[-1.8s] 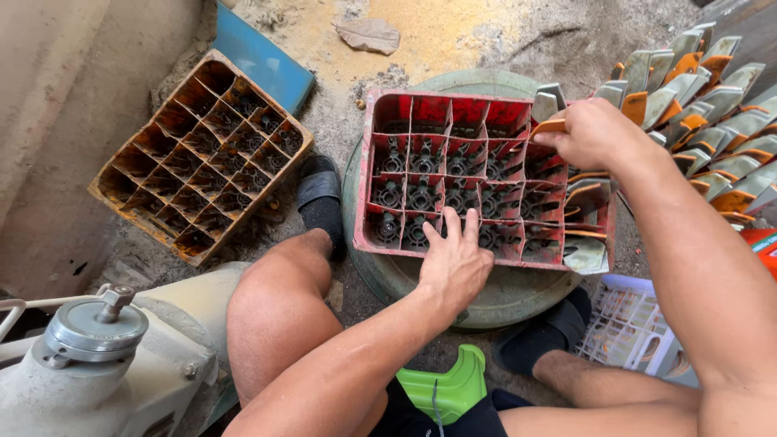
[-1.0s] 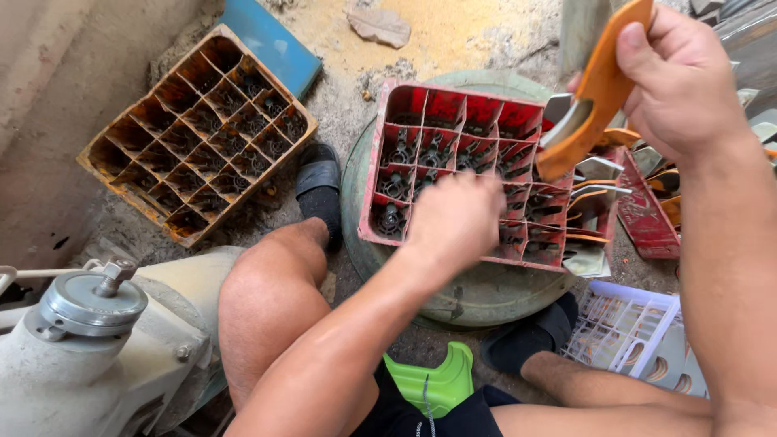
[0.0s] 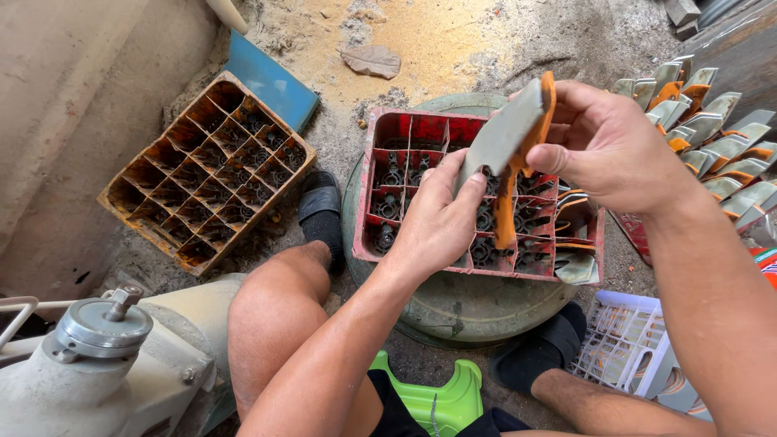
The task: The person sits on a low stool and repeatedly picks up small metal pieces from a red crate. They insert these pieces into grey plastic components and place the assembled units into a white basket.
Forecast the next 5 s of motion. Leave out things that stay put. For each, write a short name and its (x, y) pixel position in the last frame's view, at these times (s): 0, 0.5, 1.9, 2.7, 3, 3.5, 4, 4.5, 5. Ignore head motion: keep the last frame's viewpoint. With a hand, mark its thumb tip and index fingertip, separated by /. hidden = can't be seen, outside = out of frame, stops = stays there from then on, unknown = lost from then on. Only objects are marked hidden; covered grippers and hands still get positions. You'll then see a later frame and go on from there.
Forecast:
orange notched plate: (524, 158) (518, 164) (520, 172) (522, 172) (525, 172) (524, 176) (536, 191) (551, 180) (450, 148)
grey notched plate: (500, 143) (505, 158) (512, 168) (512, 170) (513, 169) (513, 173) (530, 188) (544, 180) (441, 148)
left hand: (479, 173)/(473, 147) (498, 185)/(506, 174) (509, 200)/(523, 193) (507, 195)/(517, 191) (510, 193)/(518, 191) (512, 189)/(524, 198) (505, 194)/(517, 244) (509, 176)/(535, 205) (438, 157)/(466, 143)
right hand: (530, 159)/(514, 108) (523, 150)/(502, 104) (507, 185)/(523, 75) (529, 132)/(501, 117) (530, 130)/(502, 116) (529, 126)/(500, 116) (621, 54)/(549, 137) (606, 47)/(555, 139) (550, 131)/(555, 108)

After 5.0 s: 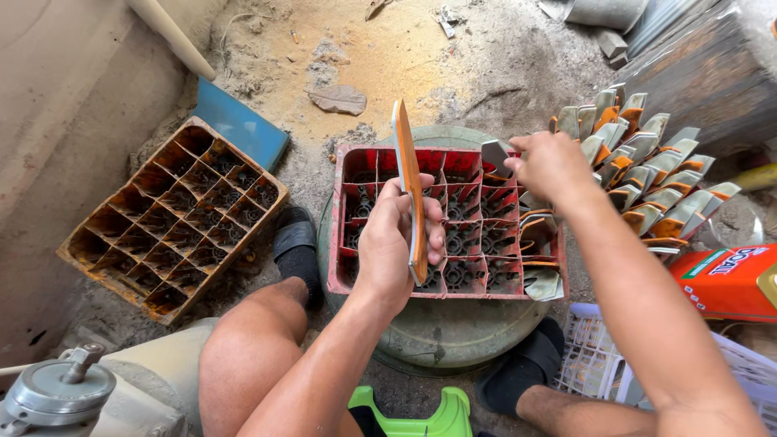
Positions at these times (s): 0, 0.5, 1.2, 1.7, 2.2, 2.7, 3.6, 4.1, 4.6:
orange notched plate: (414, 188) (424, 194) (443, 195) (438, 200) (457, 192) (456, 196) (458, 200) (447, 209) (460, 211)
grey notched plate: (406, 188) (418, 194) (438, 196) (433, 200) (448, 193) (448, 194) (449, 197) (443, 209) (455, 211)
grey notched plate: (498, 154) (502, 145) (493, 169) (550, 127) (514, 155) (467, 194) (465, 200) (453, 209) (464, 211)
left hand: (403, 197)/(428, 183) (422, 204)/(438, 189) (438, 210)/(450, 198) (441, 208)/(447, 192) (452, 210)/(446, 178) (454, 212)/(450, 180) (454, 213)/(454, 180) (451, 219)/(457, 200) (462, 238)/(472, 224)
right hand: (506, 164)/(509, 144) (511, 147)/(521, 142) (519, 160)/(507, 159) (572, 63)/(544, 51) (537, 99)/(481, 97) (467, 177)/(452, 143) (462, 175)/(449, 148) (445, 191)/(446, 135) (457, 225)/(449, 132)

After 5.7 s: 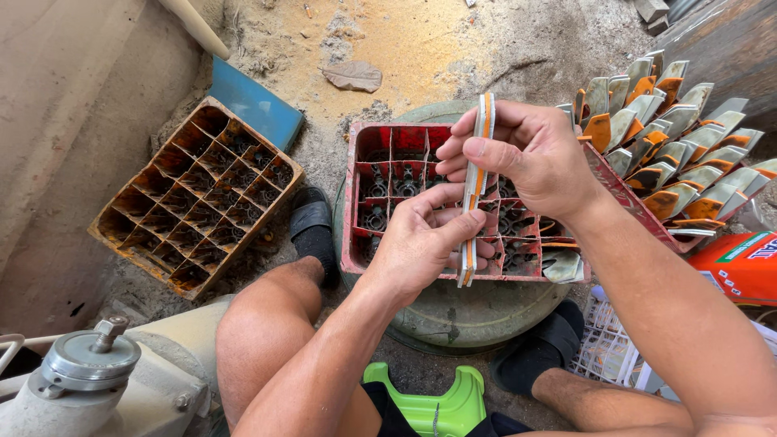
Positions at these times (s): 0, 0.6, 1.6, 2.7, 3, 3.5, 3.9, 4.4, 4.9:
orange notched plate: (477, 188) (487, 177) (451, 178) outside outside outside (758, 414) (758, 414) hidden
grey notched plate: (471, 188) (471, 172) (436, 178) outside outside outside outside hidden hidden
grey notched plate: (483, 188) (494, 178) (459, 174) outside outside outside (766, 418) (766, 418) hidden
stained orange notched plate: hidden hidden hidden (549, 143) (549, 143) (549, 143) (549, 143) (549, 143) (567, 109)
left hand: (481, 214)/(486, 192) (431, 172)/(475, 212) (454, 169)/(478, 212) (494, 280)/(474, 258) (487, 277)/(466, 256) (488, 279)/(465, 261) (473, 293)/(454, 270) (458, 296)/(439, 275) (482, 244)/(458, 204)
right hand: (474, 144)/(459, 134) (493, 118)/(462, 113) (487, 140)/(491, 150) (775, 423)/outside (761, 418)/outside (767, 415)/outside unknown

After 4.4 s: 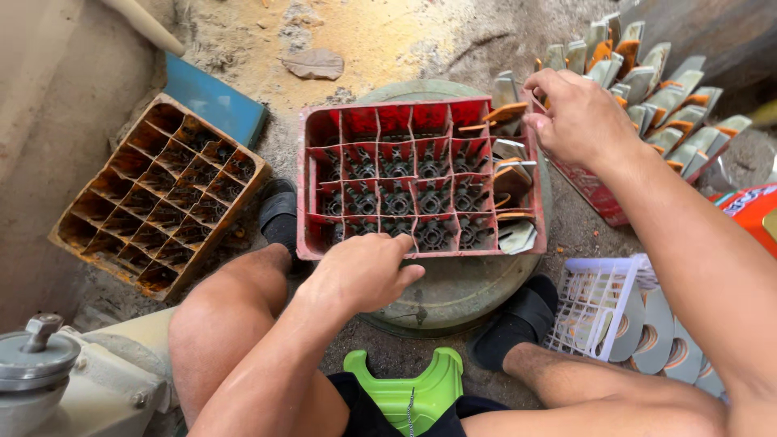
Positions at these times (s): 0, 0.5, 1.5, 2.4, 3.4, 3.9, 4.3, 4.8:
stained orange notched plate: (506, 114) (513, 76) (407, 128) (419, 119) (439, 127) (434, 127) (418, 126) (458, 168)
grey notched plate: (505, 91) (508, 98) (514, 112) (489, 92) hidden hidden hidden (456, 167)
left hand: (417, 272)/(399, 254) (427, 216)/(402, 177) (410, 192)/(384, 159) (412, 193)/(385, 144) (431, 207)/(409, 145) (429, 206)/(410, 151) (421, 196)/(393, 155) (414, 192)/(421, 198)
right hand: (528, 119)/(526, 88) (510, 58)/(528, 56) (516, 118)/(527, 91) (503, 52)/(520, 53) (451, 77)/(412, 54) (444, 81)/(405, 60) (428, 87)/(416, 59) (453, 94)/(434, 64)

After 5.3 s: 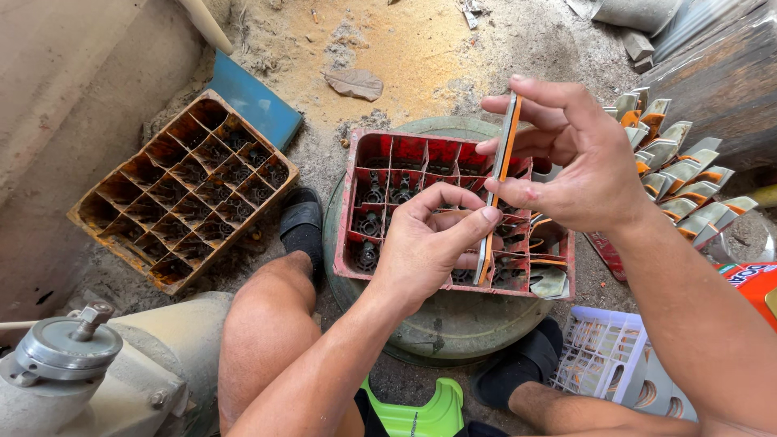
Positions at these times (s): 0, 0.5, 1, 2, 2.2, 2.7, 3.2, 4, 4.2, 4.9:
stained orange notched plate: (500, 188) (497, 190) (495, 195) (504, 199) (522, 218) (495, 193) (460, 170) (476, 177) (476, 178) (483, 182)
grey notched plate: (494, 186) (490, 188) (488, 192) (495, 195) (514, 213) (489, 190) (451, 170) (469, 175) (470, 175) (475, 179)
grey notched plate: hidden hidden hidden hidden hidden (561, 165) (582, 134) (494, 173) (487, 180) (489, 184)
left hand: (488, 216)/(483, 209) (487, 214)/(481, 206) (487, 214)/(485, 217) (472, 203)/(494, 243) (488, 219)/(500, 267) (469, 196)/(495, 229) (452, 180)/(480, 172) (468, 189)/(477, 175) stops
right hand: (496, 192)/(512, 88) (494, 196)/(500, 92) (493, 196)/(497, 99) (591, 130)/(519, 96) (567, 74)/(533, 160) (619, 97)/(562, 105) (596, 114)/(598, 112) (492, 171)/(484, 106) (486, 174)/(478, 111) (482, 175)/(476, 116)

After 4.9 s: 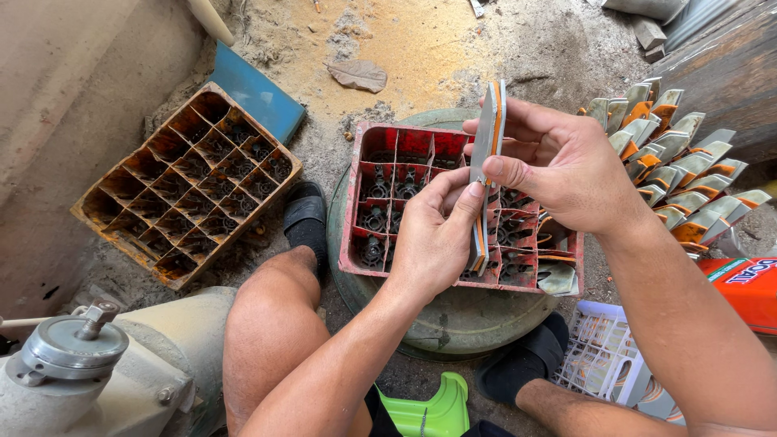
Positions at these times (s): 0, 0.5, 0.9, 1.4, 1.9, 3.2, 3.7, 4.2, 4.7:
stained orange notched plate: (490, 176) (489, 178) (489, 181) (481, 186) (493, 184) (561, 212) (553, 211) (527, 210) (517, 196)
grey notched plate: (482, 172) (480, 176) (481, 179) (475, 185) (483, 180) (547, 206) (538, 206) (519, 208) (511, 196)
grey notched plate: (497, 177) (495, 179) (495, 182) (487, 187) (499, 185) (564, 215) (557, 214) (533, 211) (539, 205)
left hand: (479, 187)/(485, 170) (481, 188)/(488, 176) (483, 190)/(491, 182) (479, 193)/(486, 190) (484, 189)/(490, 190) (537, 262)/(554, 237) (493, 200)/(536, 232) (492, 187)/(510, 239) (527, 252)/(518, 262)
right hand: (490, 169)/(484, 107) (489, 161)/(481, 113) (487, 161)/(482, 116) (478, 165)/(473, 125) (493, 151)/(485, 119) (639, 46)/(570, 163) (629, 57)/(565, 162) (543, 76)/(530, 163) (572, 231)/(553, 179)

